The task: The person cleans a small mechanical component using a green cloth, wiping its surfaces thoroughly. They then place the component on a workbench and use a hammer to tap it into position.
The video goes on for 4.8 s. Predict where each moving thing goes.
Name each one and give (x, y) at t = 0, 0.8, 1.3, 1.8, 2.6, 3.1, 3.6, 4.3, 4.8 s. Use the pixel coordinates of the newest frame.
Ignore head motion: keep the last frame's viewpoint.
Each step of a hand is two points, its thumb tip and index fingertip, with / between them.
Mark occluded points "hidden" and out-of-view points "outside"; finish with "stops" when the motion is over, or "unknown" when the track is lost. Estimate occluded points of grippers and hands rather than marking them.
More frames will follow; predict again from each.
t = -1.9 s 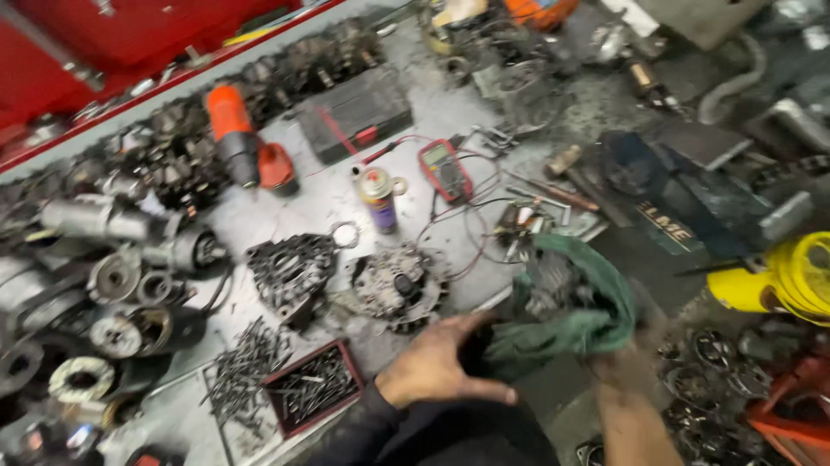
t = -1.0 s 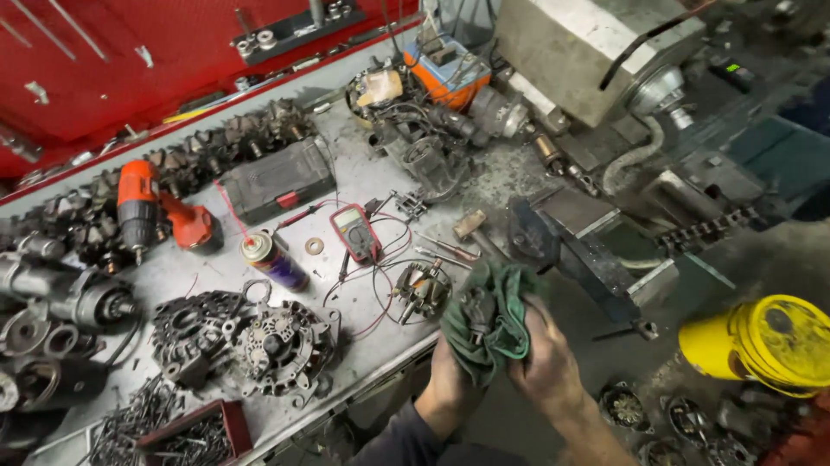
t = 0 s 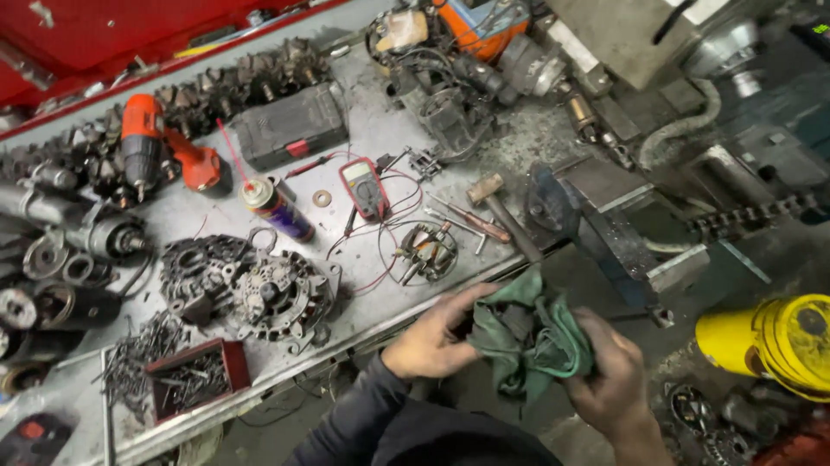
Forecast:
green cloth: (529, 342) (405, 349) (342, 358) (254, 397) (319, 387) (295, 358) (269, 360) (294, 343) (273, 345)
small black voltage regulator: (516, 325) (402, 350) (336, 356) (254, 386) (299, 383) (306, 354) (270, 358) hidden hidden
left hand: (482, 353)/(496, 288) (373, 392)/(361, 329) (280, 401)/(282, 333) (232, 417)/(246, 359) (226, 402)/(247, 367) (222, 344)/(214, 332) (218, 345)/(214, 333) (231, 340)/(222, 334) (246, 323)/(229, 342)
right hand: (561, 357)/(569, 314) (442, 342)/(432, 313) (399, 362)/(399, 333) unknown

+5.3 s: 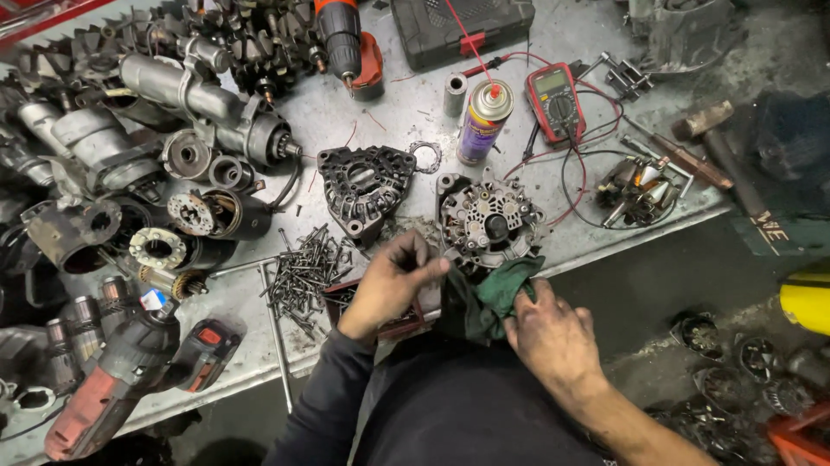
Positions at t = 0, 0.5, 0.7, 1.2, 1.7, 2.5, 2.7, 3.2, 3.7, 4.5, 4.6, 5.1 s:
green cloth: (490, 298) (500, 291) (503, 292) (496, 289) (500, 292) (499, 290) (491, 319) (520, 283) (514, 262) (512, 270) (514, 269) (563, 289)
left hand: (447, 262)/(421, 265) (474, 270)/(446, 252) (469, 273)/(455, 264) (437, 266)/(434, 254) (462, 272)/(444, 259) (454, 261)/(448, 263) (459, 260)/(447, 262) (468, 270)/(448, 270) (469, 270)/(440, 256) (477, 276)/(443, 264) (476, 271)/(444, 259) (469, 411)/(446, 377)
right hand: (509, 324)/(524, 298) (511, 318)/(530, 303) (514, 318)/(532, 300) (511, 316)/(534, 299) (511, 315)/(535, 295) (505, 324)/(527, 307) (506, 350)/(521, 320) (538, 304)/(562, 273) (531, 298)/(543, 255) (532, 306)/(521, 242) (540, 304)/(523, 239) (578, 314)/(577, 265)

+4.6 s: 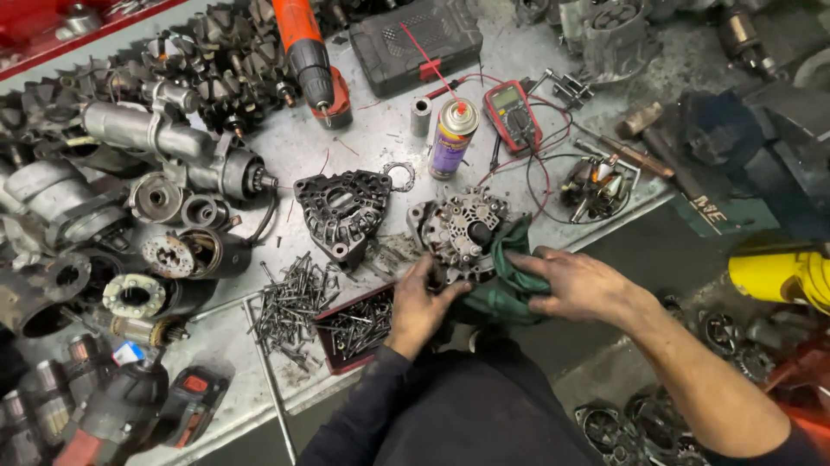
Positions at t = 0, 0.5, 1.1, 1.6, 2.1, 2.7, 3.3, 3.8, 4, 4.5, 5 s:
green cloth: (503, 277) (552, 286) (572, 317) (578, 327) (577, 338) (577, 345) (634, 345) (621, 344) (628, 339) (635, 366) (582, 326)
small black voltage regulator: hidden (525, 274) (569, 301) (558, 311) (543, 324) (547, 333) (620, 317) (572, 321) (573, 302) (531, 273) (540, 299)
left hand: (469, 284)/(436, 276) (485, 418)/(457, 389) (482, 309)/(470, 303) (519, 324)/(522, 298) (508, 319)/(506, 322) (515, 349)/(512, 319) (553, 389)/(542, 358) (566, 358)/(590, 304) (548, 316)/(566, 272) (490, 268)/(515, 240) (535, 318)/(554, 275)
right hand: (533, 306)/(507, 247) (570, 309)/(561, 263) (604, 337)/(607, 317) (589, 335)/(609, 317) (574, 368)/(590, 353) (582, 365)/(597, 360) (659, 345)/(686, 326) (632, 361)/(640, 321) (623, 397)/(632, 351) (635, 403)/(637, 392) (566, 334)/(585, 285)

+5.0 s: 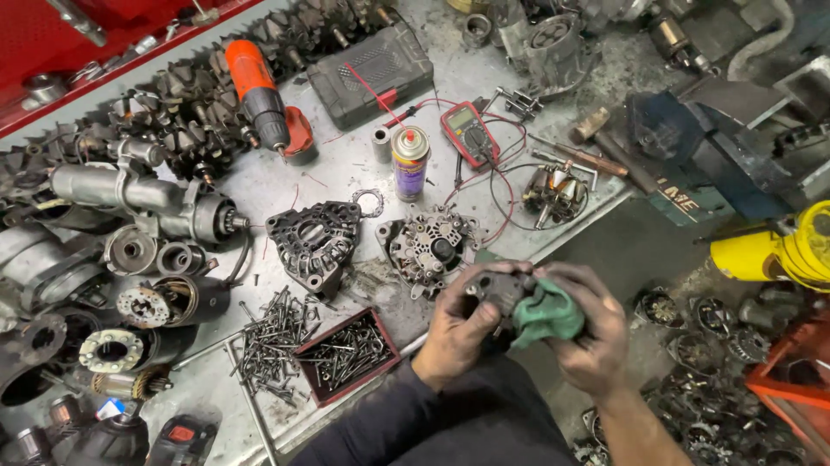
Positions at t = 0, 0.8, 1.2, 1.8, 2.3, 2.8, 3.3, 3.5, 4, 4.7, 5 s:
green cloth: (546, 315) (589, 334) (537, 342) (544, 328) (606, 310) (516, 318) (586, 322) (548, 338) (497, 338) (502, 323) (505, 323)
small black voltage regulator: (502, 293) (504, 330) (486, 337) (483, 337) (475, 298) (461, 295) (450, 289) (458, 288) (451, 290) (458, 297) (463, 300)
left hand: (495, 310)/(511, 268) (502, 370)/(509, 315) (499, 376)/(501, 319) (499, 373)/(495, 317) (439, 286)/(453, 265) (459, 287)/(460, 268) (428, 274)/(439, 263) (433, 269)/(442, 259) (449, 282)/(446, 264) (434, 279)/(440, 268) (439, 280)/(441, 272)
right hand: (533, 325)/(542, 274) (609, 320)/(609, 317) (557, 346)/(528, 291) (552, 328)/(555, 307) (631, 294)/(653, 294) (520, 362)/(537, 333) (623, 296)/(629, 296) (562, 348)/(572, 327) (486, 355)/(499, 330) (486, 325)/(517, 324) (487, 324)/(521, 321)

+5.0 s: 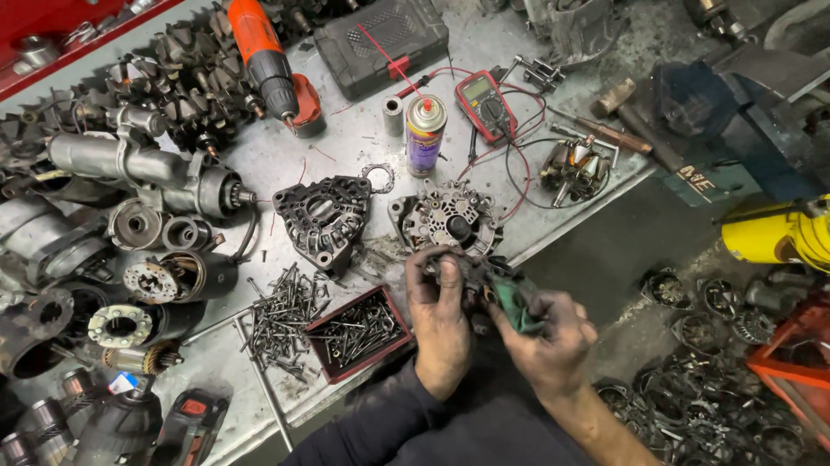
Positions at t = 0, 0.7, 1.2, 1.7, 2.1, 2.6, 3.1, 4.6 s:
green cloth: (515, 307) (521, 292) (546, 296) (535, 294) (517, 298) (520, 291) (550, 315) (538, 318)
small black voltage regulator: (472, 282) (461, 292) (460, 288) (459, 286) (462, 287) (468, 300) (485, 318) (468, 298)
left hand: (448, 261)/(450, 253) (406, 260)/(430, 246) (418, 267)/(436, 246) (448, 279)/(447, 253) (461, 284)/(455, 259) (454, 284)/(455, 269) (471, 305)/(474, 287) (452, 279)/(460, 264)
right hand: (496, 306)/(532, 305) (510, 323)/(522, 270) (539, 296)/(545, 277) (525, 293)/(525, 268) (511, 303)/(503, 277) (530, 340)/(502, 301) (557, 369)/(518, 329) (526, 322)/(526, 294)

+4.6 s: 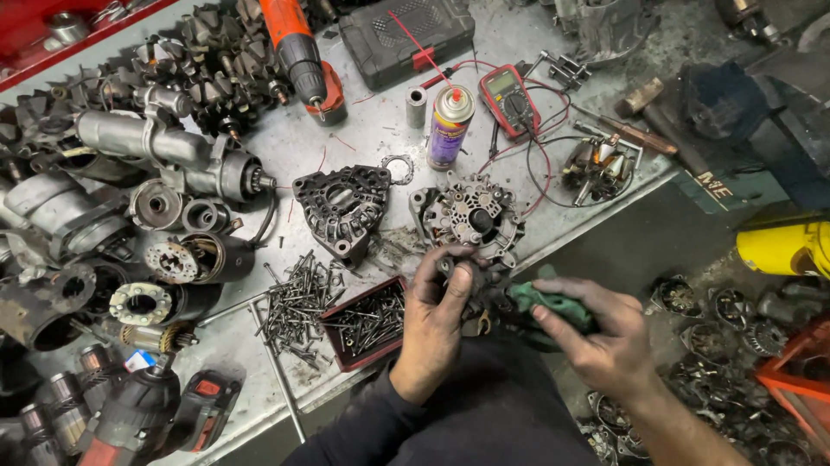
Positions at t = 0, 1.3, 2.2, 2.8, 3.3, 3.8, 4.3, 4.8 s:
green cloth: (550, 311) (508, 314) (491, 317) (521, 302) (513, 288) (526, 262) (595, 237) outside
small black voltage regulator: (481, 287) (467, 292) (450, 277) (455, 282) (460, 287) (489, 279) (624, 261) (600, 220)
left hand: (466, 267)/(473, 253) (451, 256)/(464, 252) (432, 260)/(433, 249) (412, 263)/(429, 257) (417, 263)/(434, 253) (481, 277)/(470, 258) (616, 314)/(638, 300) (574, 193)/(584, 183)
right hand: (537, 314)/(538, 286) (496, 343)/(491, 293) (486, 346)/(501, 299) (513, 306)/(542, 287) (502, 315)/(497, 277) (504, 272)/(513, 249) (604, 267)/(591, 248) outside

